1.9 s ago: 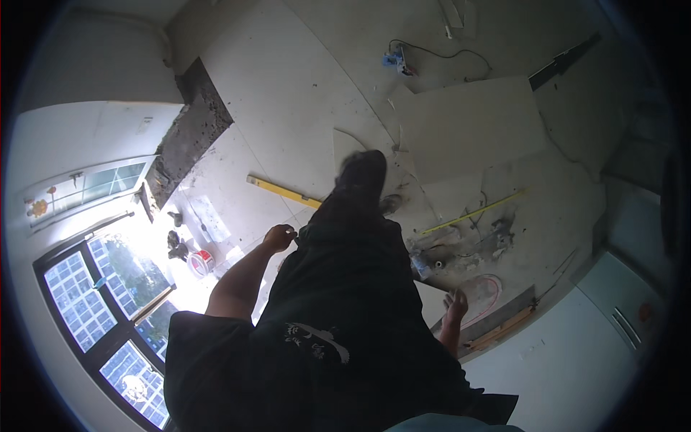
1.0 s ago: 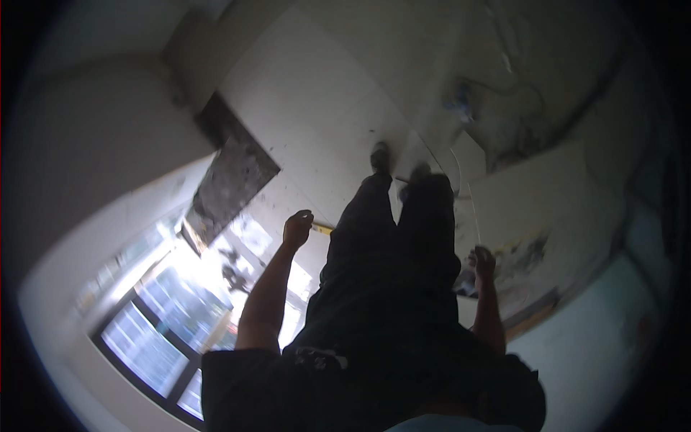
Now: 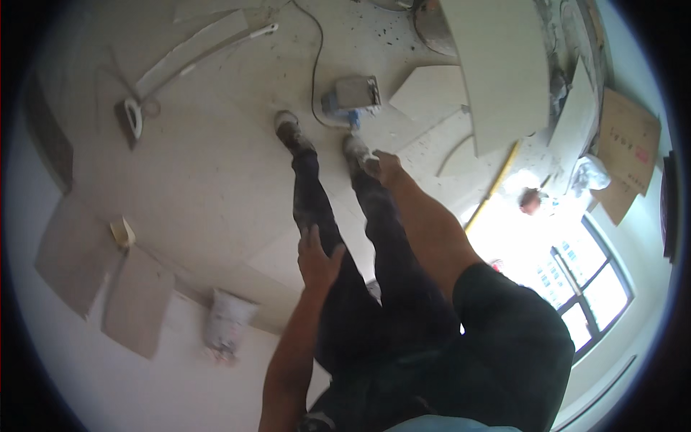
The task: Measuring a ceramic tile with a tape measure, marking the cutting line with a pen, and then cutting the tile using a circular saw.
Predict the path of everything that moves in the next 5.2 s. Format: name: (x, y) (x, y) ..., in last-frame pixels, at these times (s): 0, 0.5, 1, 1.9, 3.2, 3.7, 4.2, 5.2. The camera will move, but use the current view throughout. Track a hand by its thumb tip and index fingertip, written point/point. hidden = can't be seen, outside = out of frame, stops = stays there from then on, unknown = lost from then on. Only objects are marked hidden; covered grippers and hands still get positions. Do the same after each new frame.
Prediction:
blue and silver circular saw: (351, 98) (354, 100) (387, 151) (421, 164) (322, 1) outside hidden hidden
grey saw power cord: (321, 43) (321, 43) (248, 78) (322, 44) hidden hidden hidden hidden
left hand: (347, 246)/(320, 227) (306, 117)/(314, 121) (260, 44)/(256, 51) outside unknown
right hand: (376, 157)/(374, 155) (348, 145)/(353, 138) (398, 217)/(391, 211) (421, 253)/(416, 250) (264, 83)/(265, 97) outside unknown

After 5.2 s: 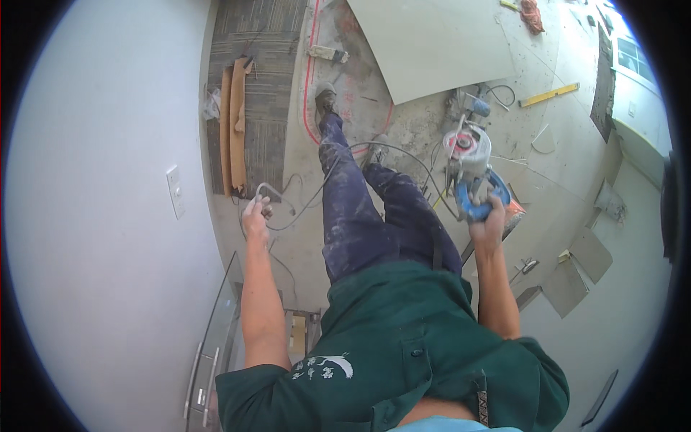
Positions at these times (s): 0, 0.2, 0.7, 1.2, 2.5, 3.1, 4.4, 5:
blue and silver circular saw: (471, 167) (443, 137) (380, 122) (380, 124) (391, 130) (391, 126) stops
grey saw power cord: (302, 211) (298, 165) (351, 103) (338, 100) (338, 91) (335, 90) (313, 82) (315, 82)
white taped power strip: (328, 54) (328, 54) (328, 54) (328, 54) (328, 54) (322, 38) (313, 40) (313, 40)
left hand: (259, 202)/(263, 197) (273, 145)/(276, 143) (321, 83)/(318, 86) (320, 47)/(313, 50) (330, 76)/(330, 68) (320, 49)/(303, 50) (294, 39)/(286, 40) (298, 40)/(291, 39)
right hand: (493, 189)/(488, 188) (462, 148)/(460, 146) (388, 133)/(391, 133) (393, 136)/(396, 136) (402, 141)/(403, 142) (404, 139)/(404, 139) (408, 133)/(409, 134) (406, 133)/(405, 131)

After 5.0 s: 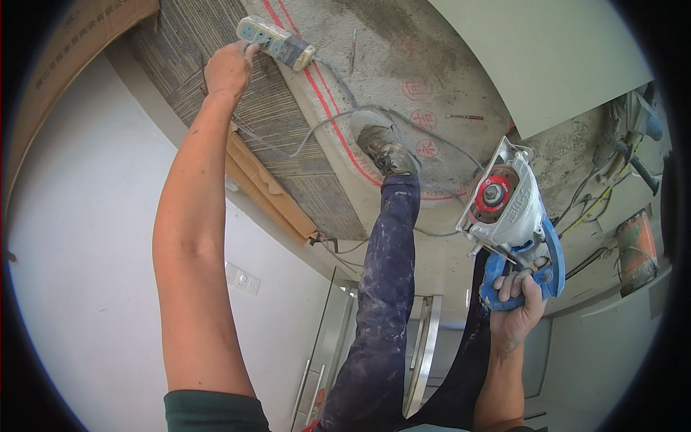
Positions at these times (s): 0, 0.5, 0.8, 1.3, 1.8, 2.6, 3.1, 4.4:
blue and silver circular saw: (512, 219) (486, 222) (565, 259) (638, 308) (647, 304) hidden hidden hidden
grey saw power cord: (335, 117) (348, 120) (342, 128) (360, 155) (290, 289) (213, 155) (252, 129) outside
left hand: (258, 45)/(249, 48) (247, 70)/(240, 73) (379, 198)/(400, 156) (444, 258)/(458, 238) (247, 275)/(249, 270) (151, 201)/(156, 180) (167, 217)/(176, 187) outside
right hand: (532, 276)/(534, 257) (500, 276)/(511, 258) (565, 322)/(567, 305) (629, 341)/(626, 337) (641, 330)/(636, 329) unknown

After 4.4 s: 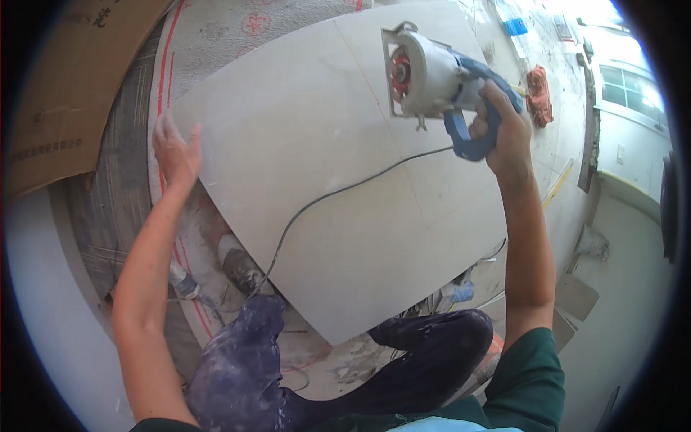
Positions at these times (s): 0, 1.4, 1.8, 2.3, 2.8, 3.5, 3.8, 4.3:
blue and silver circular saw: (441, 84) (378, 16) (372, 20) (364, 13) stops
left hand: (191, 126)/(161, 119) (204, 147)/(190, 147) (202, 148)/(190, 146) stops
right hand: (490, 85)/(482, 90) outside/(401, 4) outside/(400, 8) outside/(397, 8) (394, 1)/(399, 10) (394, 6)/(397, 11) (395, 7)/(397, 20) (395, 9)/(392, 9)

